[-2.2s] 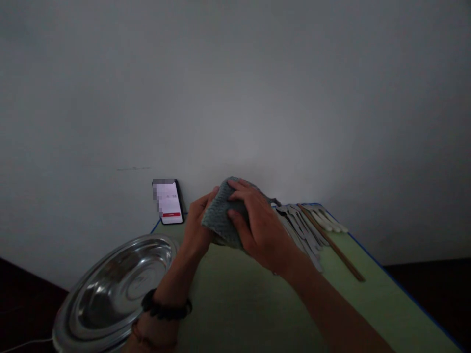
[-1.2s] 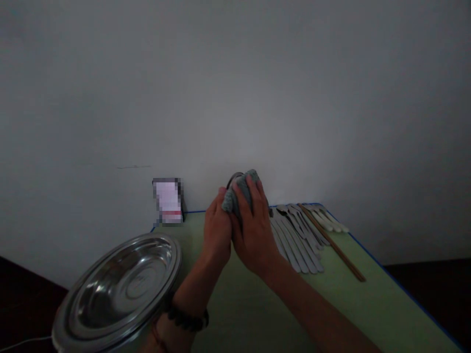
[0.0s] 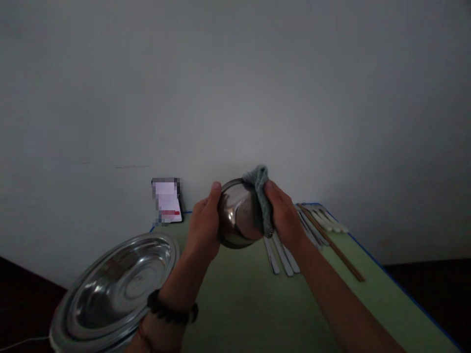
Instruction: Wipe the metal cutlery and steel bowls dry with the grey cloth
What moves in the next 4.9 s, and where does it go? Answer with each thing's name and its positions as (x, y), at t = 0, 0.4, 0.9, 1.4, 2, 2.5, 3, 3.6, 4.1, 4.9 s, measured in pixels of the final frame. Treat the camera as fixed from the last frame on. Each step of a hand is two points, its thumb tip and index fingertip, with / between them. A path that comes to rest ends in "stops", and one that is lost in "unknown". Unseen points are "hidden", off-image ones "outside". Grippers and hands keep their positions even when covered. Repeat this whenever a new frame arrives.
grey cloth: (261, 196) (246, 208) (268, 202) (266, 208) (266, 206) (275, 200) (268, 208) (274, 202) (279, 201) (254, 200)
small steel bowl: (241, 213) (240, 226) (237, 211) (234, 223) (237, 221) (239, 203) (236, 227) (242, 219) (244, 217) (234, 208)
left hand: (221, 182)/(229, 206) (240, 194)/(236, 222) (208, 180)/(212, 193) (220, 184)/(221, 205) (223, 185)/(224, 204) (207, 179)/(212, 188) (221, 193)/(220, 205) (220, 183)/(224, 197) (223, 190)/(222, 201) (208, 175)/(223, 221)
right hand: (268, 183)/(252, 178) (248, 198)/(235, 186) (265, 182)/(250, 190) (259, 188)/(256, 206) (260, 187)/(253, 204) (273, 180)/(259, 180) (262, 185)/(248, 189) (269, 182)/(256, 183) (271, 179)/(258, 181) (262, 197)/(253, 176)

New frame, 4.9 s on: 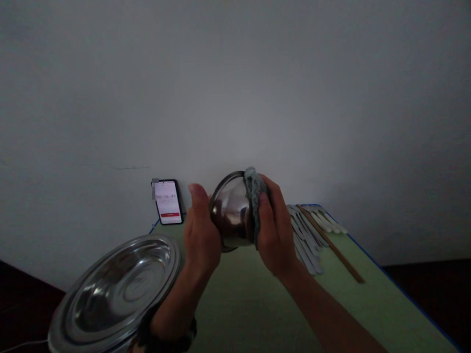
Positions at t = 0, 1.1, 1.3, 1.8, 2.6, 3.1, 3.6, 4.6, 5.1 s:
grey cloth: (255, 201) (257, 223) (271, 217) (285, 222) (239, 201) (259, 208) (242, 206) (273, 184) (270, 195)
small steel bowl: (235, 210) (242, 235) (247, 232) (248, 231) (234, 197) (245, 215) (231, 210) (249, 227) (243, 214)
left hand: (209, 177)/(224, 222) (243, 195)/(242, 225) (242, 192)/(243, 219) (226, 190)/(229, 203) (212, 191)/(229, 194) (225, 188)/(235, 214) (213, 196)/(227, 194) (246, 197)/(245, 227) (219, 183)/(223, 200)
right hand: (262, 198)/(254, 177) (248, 200)/(239, 193) (258, 190)/(251, 194) (264, 190)/(255, 201) (238, 213)/(252, 181) (262, 194)/(248, 179) (239, 215)/(241, 184) (276, 181)/(263, 167) (267, 184)/(253, 190)

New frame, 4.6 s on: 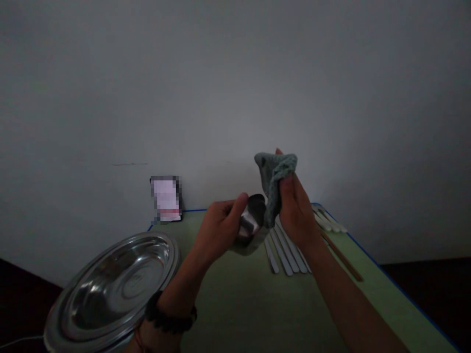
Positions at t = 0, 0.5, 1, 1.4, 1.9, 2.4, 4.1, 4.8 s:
grey cloth: (274, 181) (270, 192) (262, 209) (260, 211) (257, 208) (232, 204) (262, 202) (267, 204)
small steel bowl: (249, 225) (242, 212) (239, 237) (229, 208) (229, 231) (223, 218) (237, 226) (234, 204)
left hand: (245, 195)/(245, 225) (219, 180)/(222, 198) (231, 196)/(233, 211) (202, 178)/(208, 189) (231, 195)/(230, 214) (215, 181)/(219, 196) (223, 194)/(225, 207) (199, 183)/(207, 202)
right hand: (277, 178)/(263, 164) (267, 182)/(253, 188) (255, 194)/(247, 206) (259, 190)/(243, 191) (252, 192)/(241, 200) (245, 202)/(236, 180) (259, 187)/(244, 192) (271, 186)/(254, 182)

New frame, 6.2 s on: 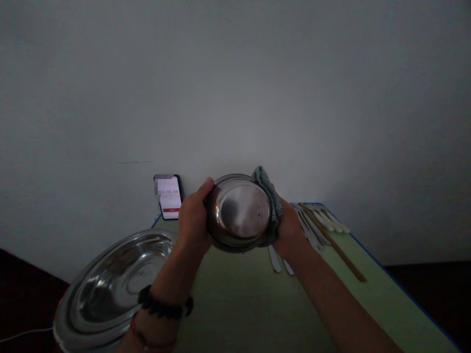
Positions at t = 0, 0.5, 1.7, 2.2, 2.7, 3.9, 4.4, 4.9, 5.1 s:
grey cloth: (272, 203) (277, 204) (275, 202) (272, 201) (266, 210) (273, 185) (256, 188) (253, 183) (266, 185)
small steel bowl: (238, 213) (243, 210) (243, 207) (241, 220) (236, 202) (255, 207) (241, 188) (241, 183) (240, 182)
right hand: (272, 185)/(253, 186) (274, 183)/(257, 186) (276, 188)/(261, 182) (269, 185)/(256, 186) (268, 192)/(254, 190) (277, 181)/(263, 179) (252, 202)/(262, 170) (244, 205)/(262, 169) (257, 202)/(276, 167)

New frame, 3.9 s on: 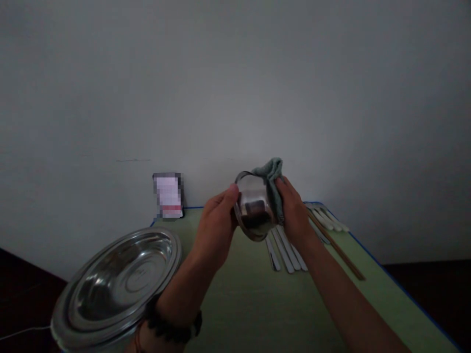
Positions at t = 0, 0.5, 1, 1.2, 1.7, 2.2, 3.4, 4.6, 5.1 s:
grey cloth: (273, 183) (256, 186) (254, 181) (266, 183) (267, 189) (243, 195) (242, 252) stops
small steel bowl: (255, 205) (243, 185) (244, 180) (242, 179) (253, 211) (249, 209) (324, 222) (365, 248) (373, 252)
left hand: (239, 184)/(250, 196) (218, 182)/(233, 171) (222, 182)/(239, 173) (215, 179)/(234, 168) (236, 190)/(249, 195) (232, 193)/(238, 189) (291, 252)/(318, 244) (314, 269)/(318, 255) (353, 274)/(346, 246)
right hand: (277, 179)/(263, 177) (253, 200)/(262, 167) (244, 203)/(262, 166) (257, 199)/(277, 165) (271, 191)/(261, 176) (247, 207)/(236, 187) (325, 213)/(322, 214) (370, 234)/(367, 230) (385, 241)/(381, 237)

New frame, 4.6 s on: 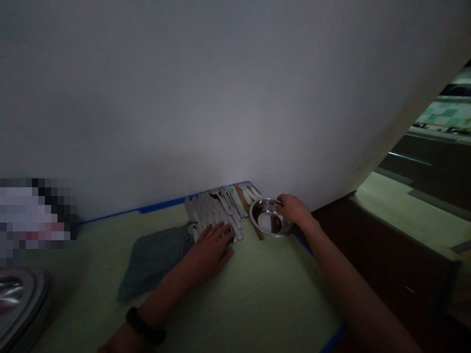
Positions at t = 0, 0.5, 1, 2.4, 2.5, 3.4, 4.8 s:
grey cloth: (155, 261) (155, 261) (155, 261) (155, 261) (155, 261) (149, 284) (195, 266)
small steel bowl: (271, 217) (276, 219) (284, 223) (255, 241) stops
steel bowl: (13, 306) (13, 306) (13, 306) (13, 306) (13, 306) outside (161, 241)
left hand: (232, 250)/(237, 235) (261, 242)/(259, 220) (260, 238)/(257, 221) (25, 313)/outside (34, 326)/(0, 346) outside (127, 290)/(158, 278)
right hand: (276, 205)/(277, 202) (285, 207)/(284, 204) (298, 216)/(296, 213) (103, 322)/(104, 295) (107, 320)/(110, 291) (149, 276)/(147, 251) (195, 203)/(175, 219)

